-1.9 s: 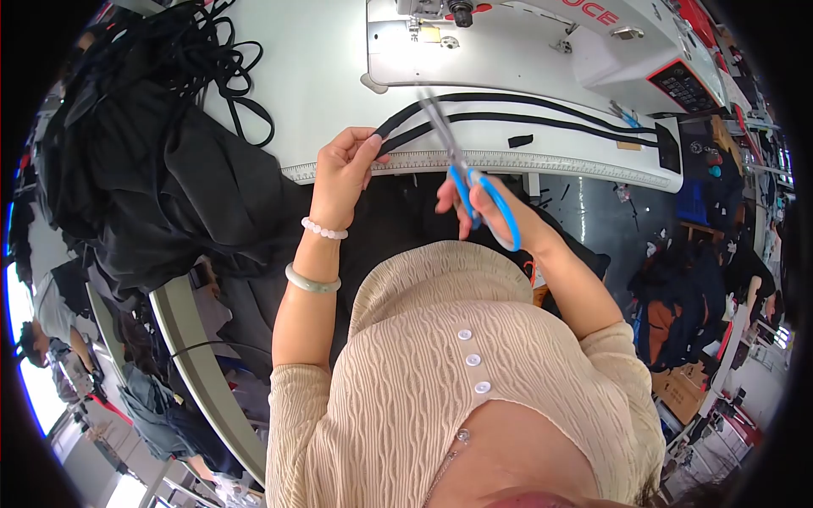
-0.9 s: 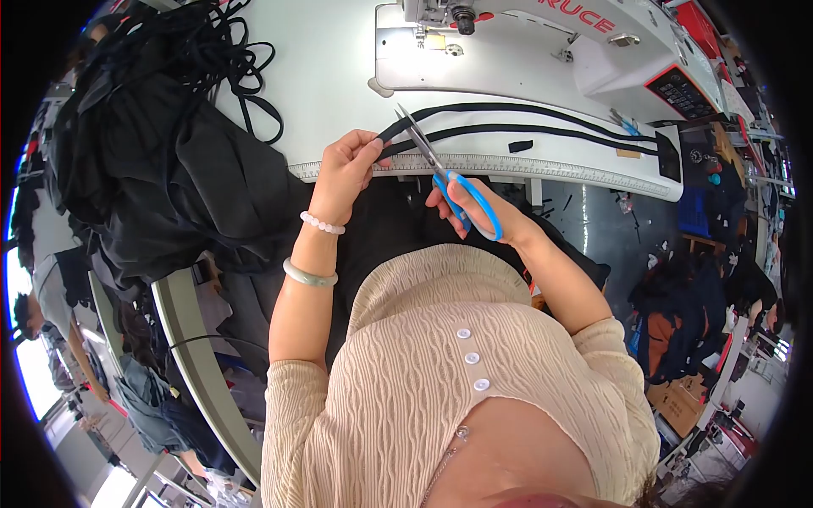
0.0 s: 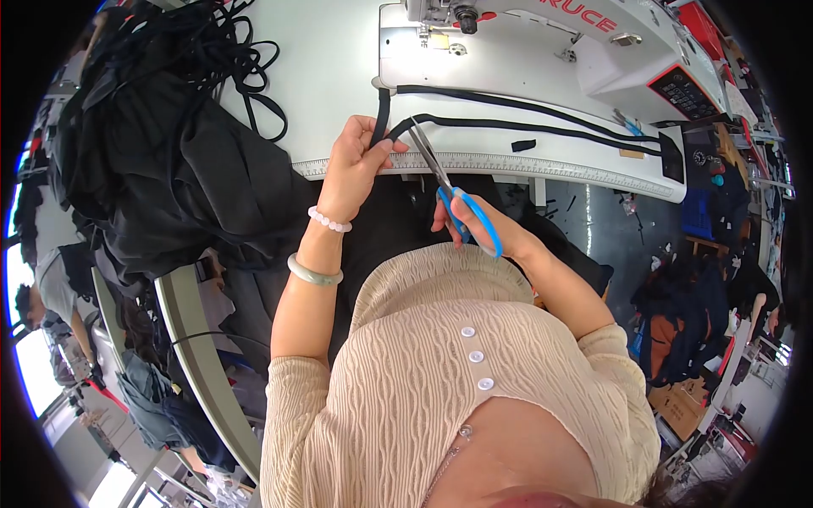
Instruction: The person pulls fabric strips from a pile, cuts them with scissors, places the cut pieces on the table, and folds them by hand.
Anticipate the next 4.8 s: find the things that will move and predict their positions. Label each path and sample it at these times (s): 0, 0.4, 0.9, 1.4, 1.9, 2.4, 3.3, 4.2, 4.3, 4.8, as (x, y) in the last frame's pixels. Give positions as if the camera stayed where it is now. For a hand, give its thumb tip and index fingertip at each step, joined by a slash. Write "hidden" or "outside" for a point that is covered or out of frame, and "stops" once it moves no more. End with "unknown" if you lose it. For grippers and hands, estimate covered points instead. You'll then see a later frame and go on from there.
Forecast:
blue-handled scissors: (451, 193) (461, 162) (510, 141) (474, 214) (491, 205) (469, 221) (524, 168) (654, 165) (688, 176) (726, 203)
pair of long black fabric strips: (381, 132) (390, 137) (422, 156) (426, 152) (424, 148) (428, 160) (465, 184) (534, 166) (542, 156) (532, 111)
left hand: (391, 141)/(386, 133) (396, 146)/(389, 139) (429, 167)/(427, 175) (438, 158)/(436, 167) (425, 158)/(438, 166) (425, 171)/(434, 195) (457, 190)/(457, 203) (463, 190)/(473, 188) (443, 181)/(444, 185) (321, 116)/(311, 131)
right hand: (450, 202)/(446, 226) (439, 178)/(449, 193) (461, 162)/(470, 155) (454, 256)/(467, 223) (480, 231)/(478, 232) (465, 257)/(464, 242) (465, 205)/(486, 184) (603, 156)/(620, 153) (650, 157)/(666, 158) (711, 177)/(720, 185)

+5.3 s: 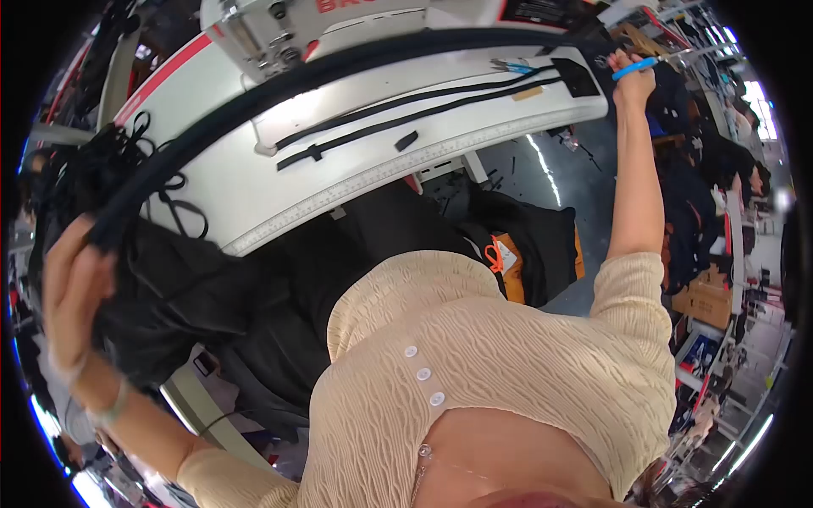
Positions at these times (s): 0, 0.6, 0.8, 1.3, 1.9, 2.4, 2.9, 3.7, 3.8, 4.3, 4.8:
blue-handled scissors: (650, 63) (613, 50) (600, 47) (590, 61) (339, 238) (328, 238) (338, 247) (303, 253) (302, 254) (309, 201) (357, 177)
pair of long black fabric strips: (337, 66) (365, 128) (367, 125) (373, 124) (312, 160) (282, 187) (254, 218) (245, 225) (243, 227) (277, 247) (293, 242)
left hand: (85, 251)/(90, 222) (232, 229)/(230, 202) (236, 216)/(229, 191) (246, 203)/(240, 197) (252, 208)/(246, 207) (253, 220)/(249, 218) (241, 226)/(242, 210) (246, 229)/(250, 228) (246, 229)/(249, 228) (286, 255)/(278, 229) (284, 252)/(286, 252)
right hand: (616, 50)/(629, 52) (586, 52)/(596, 51) (574, 52)/(582, 51) (567, 60)/(575, 65) (338, 239)/(351, 271) (316, 239)/(341, 268) (335, 262)/(354, 265) (297, 269)/(319, 272) (295, 270)/(322, 274) (285, 251)/(294, 235) (326, 227)/(331, 210)

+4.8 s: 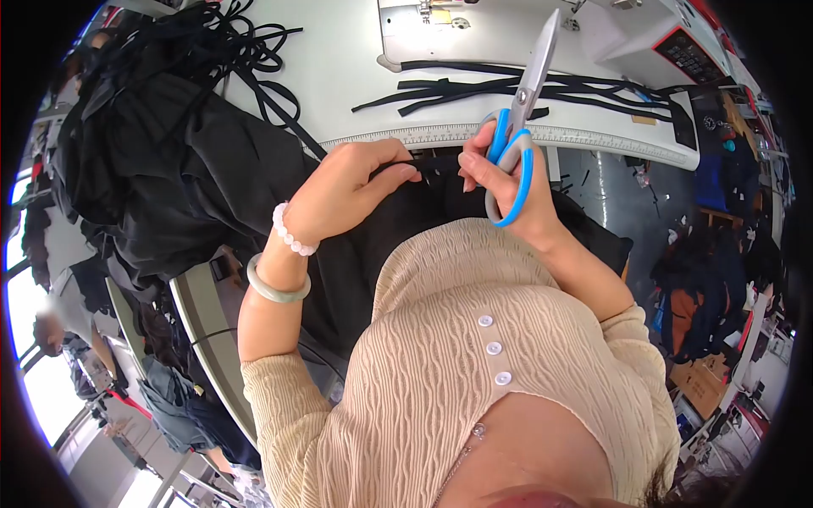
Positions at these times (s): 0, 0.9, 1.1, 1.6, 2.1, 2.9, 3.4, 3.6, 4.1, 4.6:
blue-handled scissors: (518, 124) (463, 218) (470, 202) (430, 232) (434, 203) (437, 207) (479, 152) (469, 149) (500, 124) (641, 171)
pair of long black fabric strips: (417, 161) (402, 158) (379, 141) (351, 136) (366, 138) (364, 159) (362, 189) (374, 187) (383, 193) (384, 191)
left hand: (403, 168)/(402, 170) (396, 161)/(405, 167) (372, 146)/(381, 145) (318, 118)/(306, 109) (344, 125)/(340, 108) (379, 158)/(381, 161) (362, 207)/(373, 149) (374, 204)/(389, 151) (393, 202)/(398, 153) (397, 205)/(403, 163)
right hand: (466, 159)/(475, 145) (451, 250)/(473, 237) (464, 263)/(469, 232) (435, 274)/(437, 251) (431, 232)/(445, 240) (425, 239)/(448, 234) (422, 203)/(435, 179) (405, 200)/(416, 174) (438, 165)/(452, 143) (621, 175)/(628, 172)

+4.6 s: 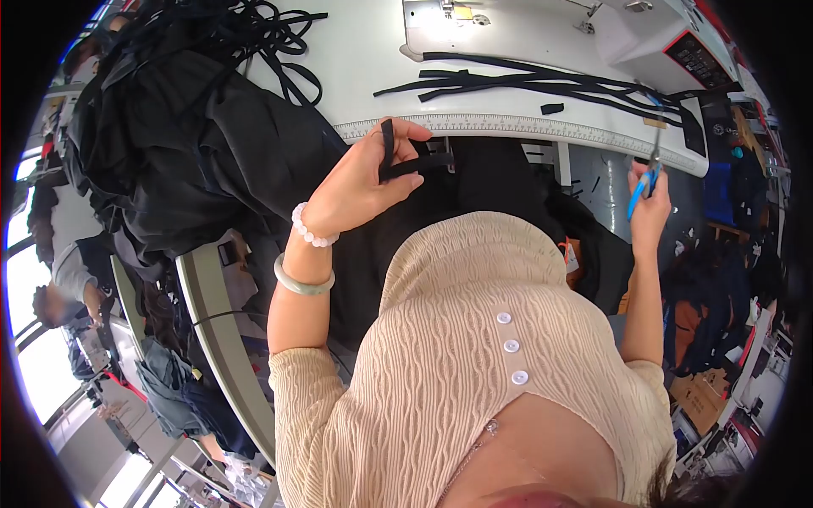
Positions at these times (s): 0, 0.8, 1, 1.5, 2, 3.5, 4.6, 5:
blue-handled scissors: (652, 169) (497, 103) (510, 107) (512, 116) (494, 180) (433, 133) (422, 111) (447, 120)
pair of long black fabric strips: (404, 166) (405, 156) (404, 158) (407, 164) (369, 144) (377, 159) (390, 166) (412, 158)
left hand: (416, 181)/(425, 141) (411, 175)/(426, 127) (398, 176)/(424, 125) (412, 177)/(423, 138) (390, 141)/(393, 141) (405, 185)/(415, 147) (417, 182)/(397, 197) (429, 166)/(421, 166)
right hand: (632, 172)/(639, 169) (443, 132)/(457, 123) (455, 133)/(466, 126) (456, 137)/(463, 137) (473, 220)/(488, 181) (398, 170)/(403, 144) (395, 166)/(406, 138) (415, 153)/(425, 134)

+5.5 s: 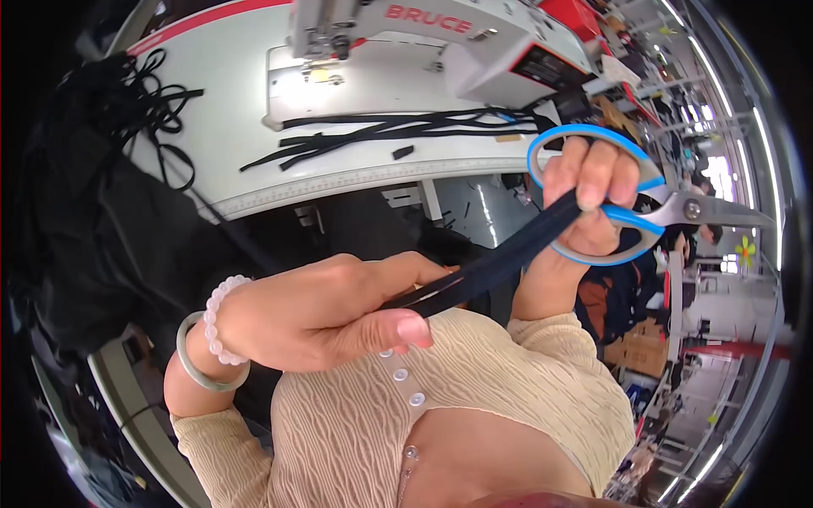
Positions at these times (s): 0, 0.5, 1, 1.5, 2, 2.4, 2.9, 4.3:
blue-handled scissors: (648, 203) (596, 161) (538, 167) (528, 166) (619, 161) (647, 185) (627, 162) (342, 213)
pair of long black fabric strips: (495, 264) (475, 172) (443, 172) (434, 160) (471, 171) (456, 178) (437, 156) (332, 141)
left hand: (421, 336)/(443, 291) (454, 188)/(450, 214) (420, 184)/(418, 199) (411, 180)/(402, 182) (364, 212)/(354, 234) (273, 223)/(263, 247) (237, 208)/(235, 229) (242, 164)/(247, 173)
right hand: (579, 218)/(619, 199) (542, 151)/(553, 141) (457, 183)/(477, 167) (470, 174)/(487, 166) (584, 146)/(601, 147) (645, 166)/(649, 174) (601, 147)/(608, 148) (360, 219)/(336, 252)

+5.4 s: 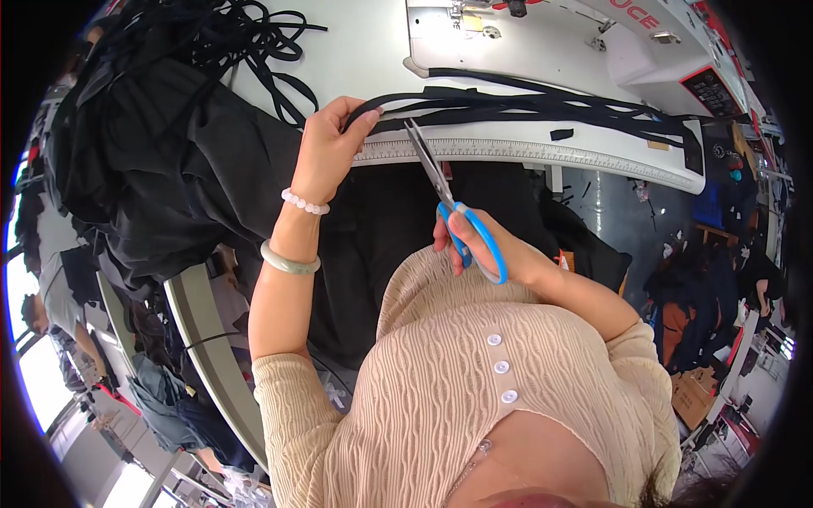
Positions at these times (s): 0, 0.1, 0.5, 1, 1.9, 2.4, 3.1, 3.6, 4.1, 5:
blue-handled scissors: (451, 207) (447, 215) (439, 197) (485, 171) (573, 148) (508, 203) (567, 166) (552, 123) (542, 102) (443, 178)
pair of long black fabric strips: (470, 109) (470, 109) (465, 110) (395, 126) (457, 149) (449, 138) (452, 168) (461, 169) (431, 145) (380, 122)
left hand: (379, 114)/(381, 114) (377, 110)/(379, 111) (382, 117)/(382, 117) (400, 128)/(399, 123) (466, 164)/(457, 167) (467, 147)/(468, 153) (474, 194)/(479, 168) (469, 200)/(463, 169) (390, 170)/(392, 173) (361, 131)/(376, 128)
right hand: (451, 213)/(446, 243) (447, 222)/(445, 252) (442, 202)/(434, 237) (443, 199)/(456, 197) (517, 174)/(528, 158) (487, 263)/(499, 198) (511, 192)/(518, 181) (487, 143)/(506, 127) (480, 120)/(501, 106) (427, 209)/(452, 200)

